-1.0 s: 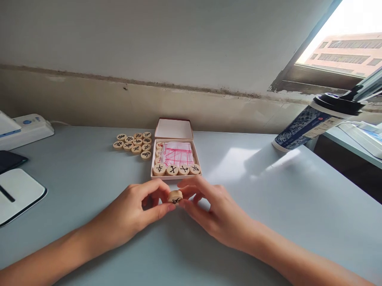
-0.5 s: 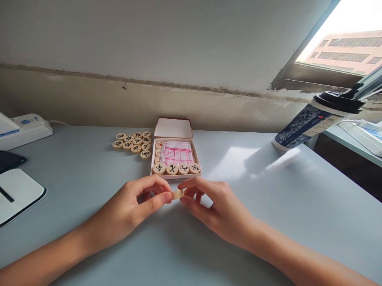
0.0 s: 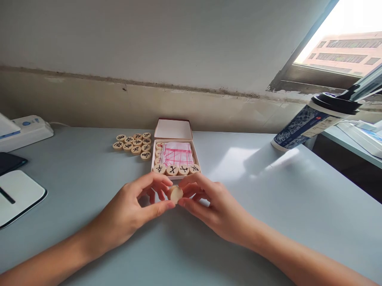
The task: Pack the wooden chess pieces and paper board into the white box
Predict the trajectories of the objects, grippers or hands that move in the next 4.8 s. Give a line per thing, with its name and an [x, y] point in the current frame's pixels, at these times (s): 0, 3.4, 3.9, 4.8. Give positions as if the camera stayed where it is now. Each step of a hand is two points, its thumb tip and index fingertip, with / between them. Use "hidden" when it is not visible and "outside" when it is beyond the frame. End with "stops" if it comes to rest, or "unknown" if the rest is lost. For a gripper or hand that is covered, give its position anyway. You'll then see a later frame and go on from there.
round wooden chess piece with black character: [176, 194] [201, 156] [198, 153] [190, 161]
left hand: [173, 200]/[171, 191] [128, 146]/[128, 139] [141, 159]/[144, 155] [141, 161]/[145, 158]
right hand: [184, 201]/[177, 195] [202, 164]/[202, 158] [201, 157]/[197, 155] [195, 166]/[189, 166]

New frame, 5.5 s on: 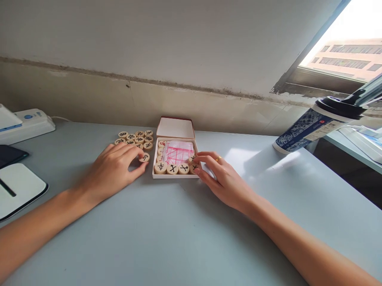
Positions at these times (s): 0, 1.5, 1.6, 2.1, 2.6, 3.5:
round wooden chess piece with black horse character: [144, 157] [174, 196] [174, 195] [177, 199] [180, 190] [177, 191]
left hand: [144, 160]/[142, 161] [172, 201]/[169, 202] [171, 199]/[167, 201] [173, 203]/[171, 205] [170, 201]/[165, 208] [169, 199]/[167, 200]
right hand: [198, 167]/[193, 164] [192, 233]/[176, 247] [192, 193]/[186, 196] [181, 196]/[176, 196] [187, 196]/[182, 191] [185, 195]/[184, 197]

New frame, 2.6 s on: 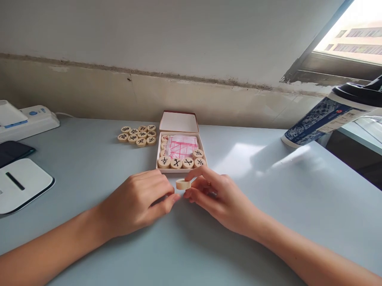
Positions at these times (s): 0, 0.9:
left hand: [173, 195]/[169, 203] [173, 193]/[170, 195]

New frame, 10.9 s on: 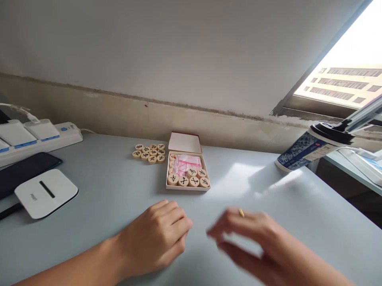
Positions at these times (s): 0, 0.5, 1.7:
round wooden chess piece with black character: [161, 158] [160, 159] [190, 202]
left hand: [180, 228]/[187, 234] [178, 245]/[174, 252] [182, 199]/[179, 212]
right hand: [207, 218]/[197, 220] [164, 159]/[162, 163] [197, 207]/[191, 206]

